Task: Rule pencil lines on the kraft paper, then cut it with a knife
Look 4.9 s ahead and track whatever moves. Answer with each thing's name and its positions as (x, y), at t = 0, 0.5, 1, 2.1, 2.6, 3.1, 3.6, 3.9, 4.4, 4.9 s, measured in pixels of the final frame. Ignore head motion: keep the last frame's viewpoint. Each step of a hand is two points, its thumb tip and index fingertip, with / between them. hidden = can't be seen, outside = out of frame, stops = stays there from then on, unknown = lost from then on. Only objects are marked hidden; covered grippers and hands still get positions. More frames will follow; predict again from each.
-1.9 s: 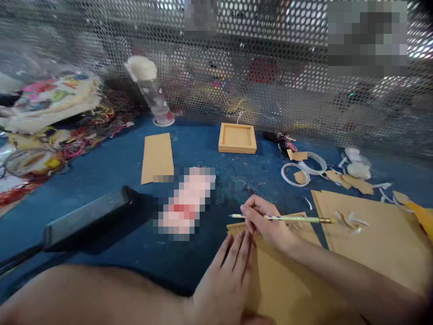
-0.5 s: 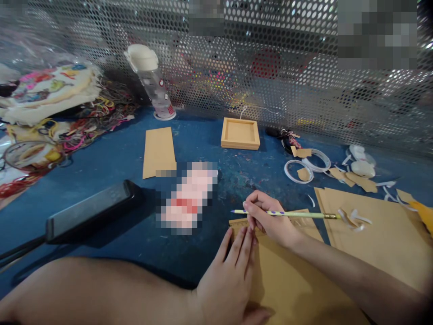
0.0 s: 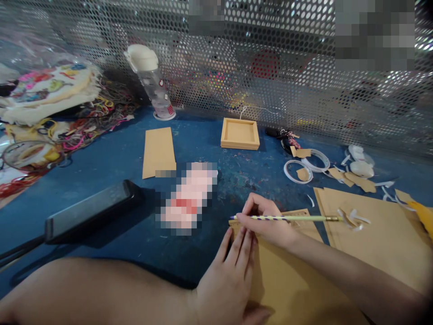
yellow-green patterned pencil: (286, 218) (281, 211) (280, 211) (284, 209) (284, 208) (287, 202) stops
right hand: (236, 215)/(246, 217) (239, 212)/(252, 219) (239, 212)/(252, 219) (241, 212)/(254, 220) (241, 212)/(254, 219) (245, 211)/(258, 218) (245, 212)/(258, 217) (246, 213)/(257, 216) (251, 211)/(260, 215) (250, 212)/(259, 216)

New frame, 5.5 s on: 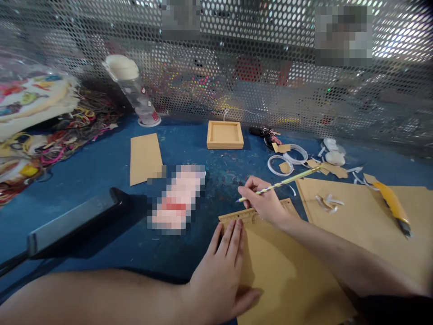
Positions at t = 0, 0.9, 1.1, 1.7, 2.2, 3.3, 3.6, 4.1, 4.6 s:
yellow-green patterned pencil: (279, 184) (271, 235) (265, 217) (261, 210) (298, 198) (268, 205) (267, 205) (266, 204) (271, 201)
clear plastic ruler: (256, 214) (267, 238) (265, 231) (264, 227) stops
kraft paper sheet with pencil lines: (275, 263) (276, 254) (268, 234) (266, 228) stops
left hand: (263, 291)/(247, 232) (259, 294)/(256, 255) (264, 315)/(255, 253) (262, 305)/(255, 243) (261, 300)/(248, 245) stops
right hand: (239, 189)/(249, 196) (258, 205)/(259, 203) (262, 191)/(260, 190) (257, 185)/(260, 188) (242, 189)/(237, 209) (229, 214)/(239, 220) (228, 215)/(239, 220) (228, 215)/(239, 219) (234, 216)/(244, 218)

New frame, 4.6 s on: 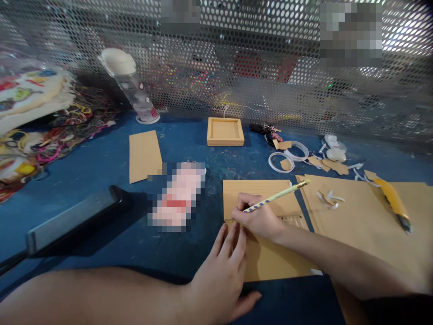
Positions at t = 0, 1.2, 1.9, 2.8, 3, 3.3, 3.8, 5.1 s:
clear plastic ruler: (264, 224) (264, 225) (264, 224) (264, 224) (264, 224) (264, 224) (265, 224) (274, 241)
kraft paper sheet with pencil lines: (266, 225) (266, 225) (266, 225) (266, 225) (266, 225) (266, 225) (266, 225) (267, 205)
left hand: (263, 295)/(247, 243) (263, 293)/(248, 242) (262, 293)/(248, 242) (262, 295)/(248, 242) (262, 294)/(248, 243) (262, 295)/(248, 243) (262, 294)/(251, 238) (263, 308)/(256, 253)
right hand: (236, 213)/(245, 215) (241, 210)/(249, 212) (243, 207)/(253, 210) (243, 208)/(251, 210) (243, 208)/(251, 210) (242, 206)/(252, 208) (253, 179)/(257, 179) (261, 174)/(261, 178)

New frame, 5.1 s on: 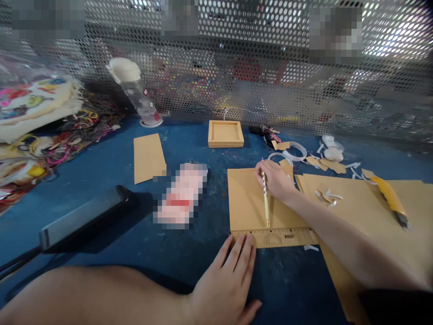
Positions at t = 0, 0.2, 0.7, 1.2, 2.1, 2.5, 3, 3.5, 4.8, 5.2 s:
yellow-green patterned pencil: (265, 198) (265, 198) (265, 198) (265, 198) (291, 221) (284, 215) (283, 216) (287, 213) stops
right hand: (261, 174)/(260, 177) (261, 175)/(260, 177) (261, 175)/(260, 178) (260, 175)/(259, 178) (237, 223)/(248, 224) (238, 224)/(249, 229) (239, 223)/(249, 229) (243, 221)/(253, 227) (248, 223)/(257, 227) (248, 224)/(256, 227)

